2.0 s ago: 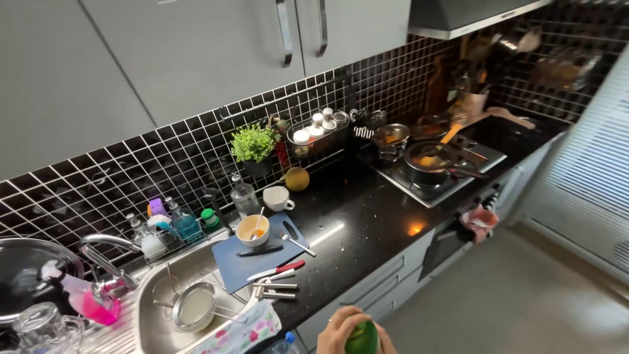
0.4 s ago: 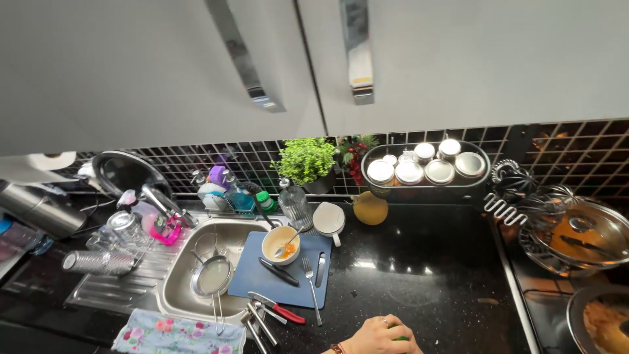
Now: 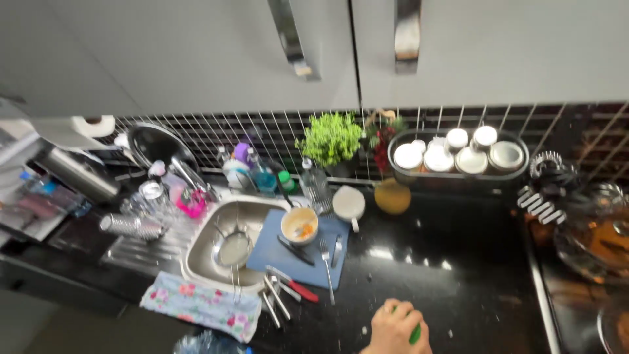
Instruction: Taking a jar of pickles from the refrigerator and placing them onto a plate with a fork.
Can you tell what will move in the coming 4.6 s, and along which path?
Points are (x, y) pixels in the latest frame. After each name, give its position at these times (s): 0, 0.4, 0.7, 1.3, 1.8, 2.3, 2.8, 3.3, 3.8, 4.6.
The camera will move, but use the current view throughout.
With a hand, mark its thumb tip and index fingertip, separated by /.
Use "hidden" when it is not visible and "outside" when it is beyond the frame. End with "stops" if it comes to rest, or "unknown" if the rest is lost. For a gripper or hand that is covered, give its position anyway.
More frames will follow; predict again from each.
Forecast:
glass pickle jar: (413, 340) (413, 347) outside (387, 353) stops
green jar lid: (411, 329) (374, 310) (371, 319) (381, 314) (356, 331) stops
grey cabinet door: (231, 57) (231, 57) (231, 57) (231, 57) (263, 55) (196, 68) (69, 67) outside outside outside
grey cabinet door: (496, 51) (496, 51) (496, 51) (496, 51) (496, 51) (496, 51) outside outside outside outside
left hand: (421, 331)/(419, 319) (362, 288)/(374, 285) (346, 302)/(367, 303) (366, 294)/(366, 293) (342, 119)/(325, 85) (214, 214)/(198, 168) (52, 224)/(71, 195) (332, 130)/(322, 93) (364, 89)/(355, 66) outside
right hand: outside/(399, 351) (396, 348)/(432, 325) (401, 348)/(433, 323) outside/(472, 340) (443, 325)/(465, 288) (414, 174)/(439, 135) (410, 106)/(480, 27) unknown

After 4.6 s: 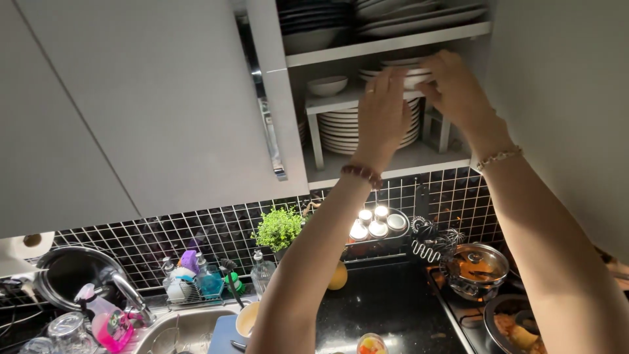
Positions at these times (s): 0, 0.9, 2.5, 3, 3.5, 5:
grey cabinet door: (570, 118) (570, 118) (570, 118) (570, 118) hidden (499, 176)
white oval plate: (408, 72) (411, 71) (509, 211) outside outside outside
left hand: (402, 103)/(404, 70) (417, 83)/(413, 66) (414, 81)/(412, 69) unknown
right hand: (420, 87)/(424, 71) (424, 58)/(428, 57) (558, 259)/(584, 256) outside outside outside

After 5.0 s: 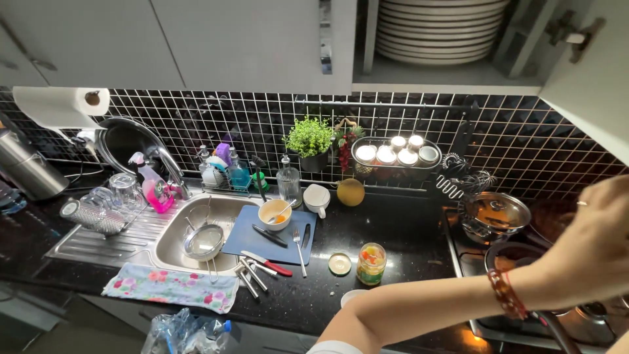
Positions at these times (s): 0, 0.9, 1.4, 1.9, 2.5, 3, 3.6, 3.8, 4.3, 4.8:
grey cabinet door: (595, 84) (413, 91) hidden hidden hidden hidden hidden hidden hidden hidden
white oval plate: (352, 297) (352, 297) (352, 297) (352, 297) (352, 297) (352, 297) (352, 297) (352, 297) (369, 308) (377, 310)
long silver fork: hidden hidden hidden hidden hidden hidden outside outside (396, 283) (389, 255)
left hand: outside (288, 263)/(288, 252) (277, 347)/(276, 318) outside/(255, 353) outside outside outside outside (333, 303)/(337, 291) (386, 281)/(369, 248)
right hand: outside/(428, 350) (373, 78)/(383, 59) outside outside outside outside outside outside (417, 288)/(405, 287) (393, 265)/(391, 256)

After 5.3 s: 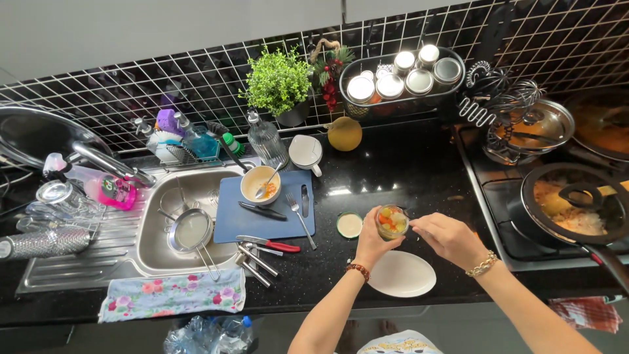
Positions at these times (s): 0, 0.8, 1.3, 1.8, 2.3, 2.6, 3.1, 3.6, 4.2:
glass pickle jar: (391, 223) (377, 225) (374, 239) (369, 239) (362, 238) (359, 240) (355, 240) (354, 239) (341, 244)
long silver fork: (409, 224) (395, 235) (403, 245) (401, 242) (400, 239) (400, 241) (401, 238) (395, 233) (433, 246)
left hand: (402, 239)/(379, 206) (387, 239)/(360, 210) (382, 254)/(356, 226) (376, 252)/(351, 228) (371, 249)/(347, 228) (369, 252)/(344, 230) (368, 254)/(339, 233) (371, 249)/(337, 231) (360, 254)/(324, 235)
right hand: (417, 232)/(414, 223) (396, 242)/(398, 238) (413, 238)/(405, 243) (418, 233)/(406, 241) (425, 231)/(412, 239) (427, 234)/(415, 240) (426, 230)/(414, 236) (423, 225)/(410, 232) (471, 242)/(454, 247)

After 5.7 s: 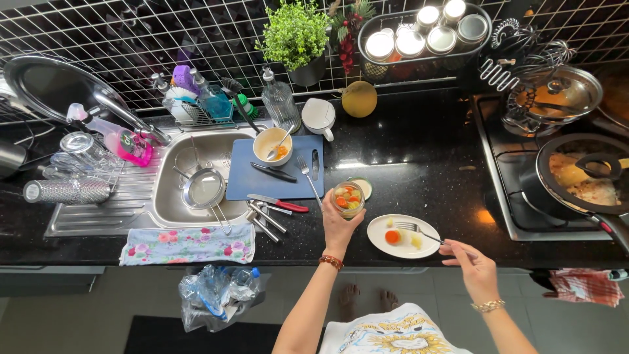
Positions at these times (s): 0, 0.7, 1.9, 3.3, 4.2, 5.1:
glass pickle jar: (347, 200) (352, 201) (357, 204) (367, 197) stops
long silver fork: (427, 235) (436, 242) (422, 221) (384, 209) (398, 194) (439, 205)
left hand: (364, 211)/(331, 189) (368, 213)/(337, 189) (370, 216)/(344, 191) (374, 212)/(354, 183) stops
right hand: (455, 248)/(447, 241) (463, 255)/(458, 248) (459, 230)/(448, 225) (390, 209)/(387, 207) (414, 179)/(406, 191) (470, 194)/(456, 204)

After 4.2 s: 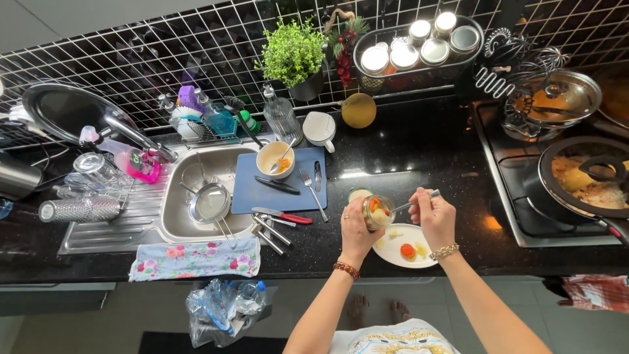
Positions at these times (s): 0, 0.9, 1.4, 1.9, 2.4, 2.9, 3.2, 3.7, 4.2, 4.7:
long silver fork: (403, 206) (446, 217) (433, 243) (422, 226) (392, 232) (399, 224) (402, 218) (414, 216) (430, 217) (427, 243)
left hand: (382, 226)/(363, 199) (380, 230)/(360, 201) (380, 231)/(361, 201) (380, 234)/(363, 203) (382, 231)/(361, 202) (386, 230)/(367, 201) (386, 231)/(369, 202) (384, 232)/(367, 204) (382, 233)/(364, 204) (371, 232)/(350, 204)
right hand: (419, 191)/(411, 203) (476, 205)/(462, 215) (455, 251)/(447, 248) (456, 234)/(444, 228) (398, 240)/(396, 235) (401, 226)/(400, 223) (418, 210)/(409, 216) (440, 207)/(427, 214) (457, 209)/(444, 215) (444, 235)/(435, 240)

